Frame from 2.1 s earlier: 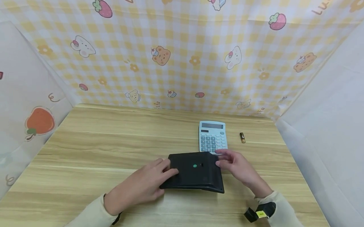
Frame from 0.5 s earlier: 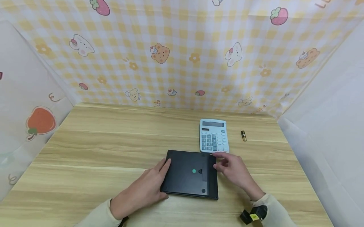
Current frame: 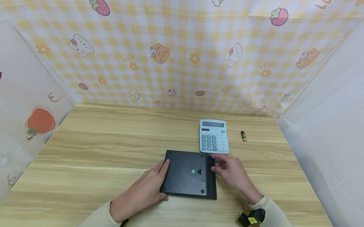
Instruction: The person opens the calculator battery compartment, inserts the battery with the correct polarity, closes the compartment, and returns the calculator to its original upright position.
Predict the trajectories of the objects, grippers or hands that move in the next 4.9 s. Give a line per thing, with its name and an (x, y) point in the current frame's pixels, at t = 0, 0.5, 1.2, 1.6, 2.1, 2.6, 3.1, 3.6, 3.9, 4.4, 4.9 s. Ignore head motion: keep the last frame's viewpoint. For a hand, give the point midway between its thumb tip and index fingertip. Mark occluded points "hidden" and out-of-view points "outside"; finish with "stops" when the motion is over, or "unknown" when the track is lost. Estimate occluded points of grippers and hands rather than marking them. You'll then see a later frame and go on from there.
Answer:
left hand: (167, 180) (166, 180) (172, 171) (180, 165) (184, 169) stops
right hand: (210, 164) (210, 163) (207, 164) (198, 169) stops

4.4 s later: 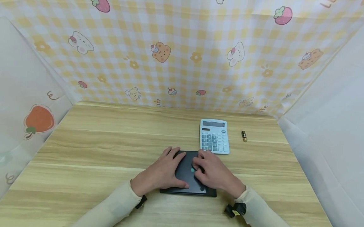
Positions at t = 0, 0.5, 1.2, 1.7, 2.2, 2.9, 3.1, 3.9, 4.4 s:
black battery cover: hidden hidden (204, 170) (205, 171) (206, 170) (206, 170) (206, 170) (208, 167) (213, 163)
right hand: (195, 171) (196, 171) (196, 174) (198, 176) (200, 170) (202, 172) (202, 172) (205, 168) (210, 165)

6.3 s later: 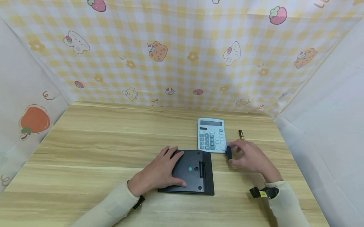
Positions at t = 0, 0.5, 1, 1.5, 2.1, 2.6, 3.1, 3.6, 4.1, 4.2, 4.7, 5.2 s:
black and gold battery: (241, 134) (241, 134) (241, 134) (241, 134) (241, 134) (241, 134) (241, 134) (241, 134) (243, 135) (243, 135) (243, 138) (238, 144)
right hand: (228, 155) (229, 157) (230, 158) (233, 156) (242, 147) (244, 139) (240, 134) (239, 135) (240, 137) (241, 137) (242, 140) (238, 146)

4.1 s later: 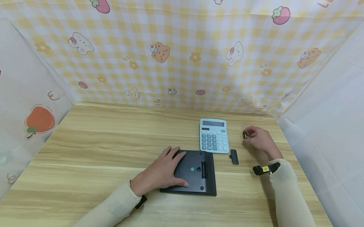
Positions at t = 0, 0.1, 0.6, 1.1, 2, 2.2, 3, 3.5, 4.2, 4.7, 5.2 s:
black and gold battery: (245, 136) (245, 136) (245, 139) (241, 145) (222, 156) (218, 158) (208, 164) (204, 165) stops
right hand: (243, 137) (243, 138) (244, 141) (240, 146) (220, 157) (216, 158) (206, 163) (202, 163) stops

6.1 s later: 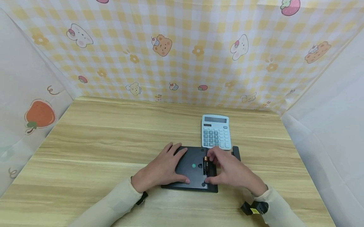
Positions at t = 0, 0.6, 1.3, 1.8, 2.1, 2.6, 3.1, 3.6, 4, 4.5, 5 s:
right hand: (203, 170) (203, 175) (203, 176) (202, 176) (203, 176) (204, 174) (212, 163) (224, 157) (230, 155) stops

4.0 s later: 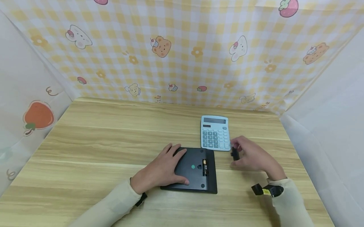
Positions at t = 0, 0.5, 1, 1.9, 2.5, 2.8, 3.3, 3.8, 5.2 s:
black battery cover: (235, 154) (236, 154) (235, 154) (226, 159) (215, 164) (213, 165) (212, 166) (211, 166) (207, 167)
right hand: (230, 156) (232, 157) (232, 157) (223, 163) (214, 165) (211, 165) (209, 166) (207, 166) (202, 168)

